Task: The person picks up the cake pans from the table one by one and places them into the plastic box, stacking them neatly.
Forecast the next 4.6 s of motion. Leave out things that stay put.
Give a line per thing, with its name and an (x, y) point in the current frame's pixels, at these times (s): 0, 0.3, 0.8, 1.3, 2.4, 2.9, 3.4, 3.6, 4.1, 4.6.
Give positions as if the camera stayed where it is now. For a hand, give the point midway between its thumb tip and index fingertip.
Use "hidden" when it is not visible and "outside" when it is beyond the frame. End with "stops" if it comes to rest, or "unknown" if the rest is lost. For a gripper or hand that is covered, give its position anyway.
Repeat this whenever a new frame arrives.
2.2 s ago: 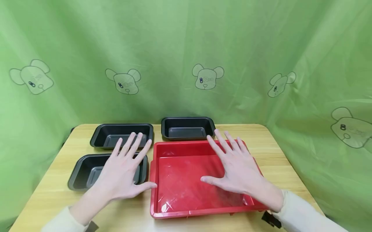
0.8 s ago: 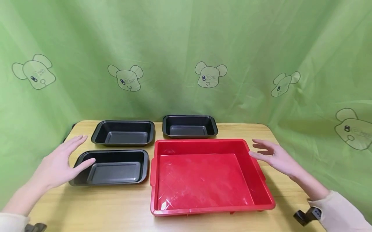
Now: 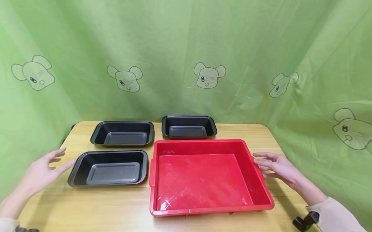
black metal loaf pan: (109, 168) (109, 168) (109, 168) (109, 168) (107, 170) (103, 169) (102, 165) (106, 160) (121, 152) (138, 145)
left hand: (80, 153) (83, 156) (89, 157) (95, 159) (92, 161) (86, 161) (84, 156) (86, 151) (100, 142) (114, 136)

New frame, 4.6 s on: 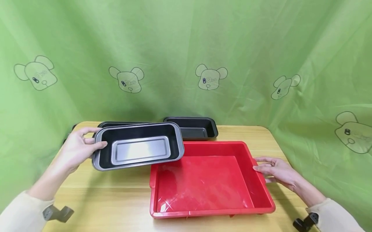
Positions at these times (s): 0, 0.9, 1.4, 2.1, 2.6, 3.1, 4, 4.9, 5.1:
black metal loaf pan: (139, 146) (174, 150) (190, 154) (205, 163) (210, 169) (210, 169) stops
left hand: (115, 136) (150, 140) (167, 145) (182, 152) (188, 157) (190, 157) (188, 156) (177, 146) (170, 140)

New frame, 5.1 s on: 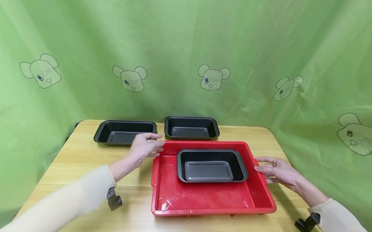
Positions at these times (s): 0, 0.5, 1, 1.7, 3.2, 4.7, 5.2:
left hand: (172, 139) (146, 132) (128, 125) (109, 123) (113, 128) (110, 136) (109, 137)

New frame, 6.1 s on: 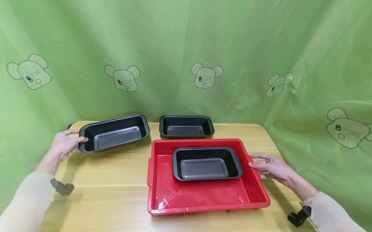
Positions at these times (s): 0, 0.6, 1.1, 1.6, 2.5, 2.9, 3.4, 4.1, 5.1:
black metal loaf pan: (115, 133) (119, 129) (128, 129) (144, 131) (175, 142) (187, 149) (196, 156) (201, 161) (205, 161)
left hand: (98, 135) (100, 131) (107, 128) (121, 129) (150, 137) (162, 142) (171, 148) (177, 152) (183, 152)

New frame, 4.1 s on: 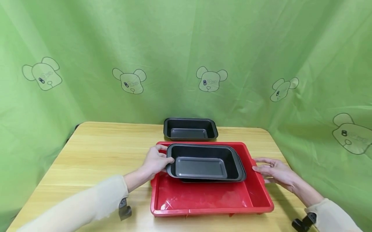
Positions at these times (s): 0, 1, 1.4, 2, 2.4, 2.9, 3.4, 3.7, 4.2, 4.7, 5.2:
black metal loaf pan: (205, 163) (209, 163) (210, 165) (213, 166) stops
left hand: (181, 153) (187, 154) (190, 155) (192, 157) (192, 158) (185, 150) (173, 129) (164, 123) (165, 124) (169, 124) (173, 124)

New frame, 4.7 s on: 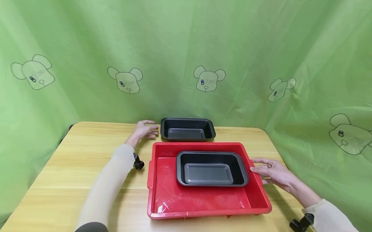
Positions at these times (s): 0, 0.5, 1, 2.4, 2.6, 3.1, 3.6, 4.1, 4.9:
black metal loaf pan: (188, 130) (188, 130) (188, 130) (182, 129) (181, 129) (178, 128) (177, 127) (177, 123) (177, 120)
left hand: (166, 124) (170, 124) (173, 125) (167, 126) (166, 124) (164, 123) (162, 122) (160, 119) (157, 117)

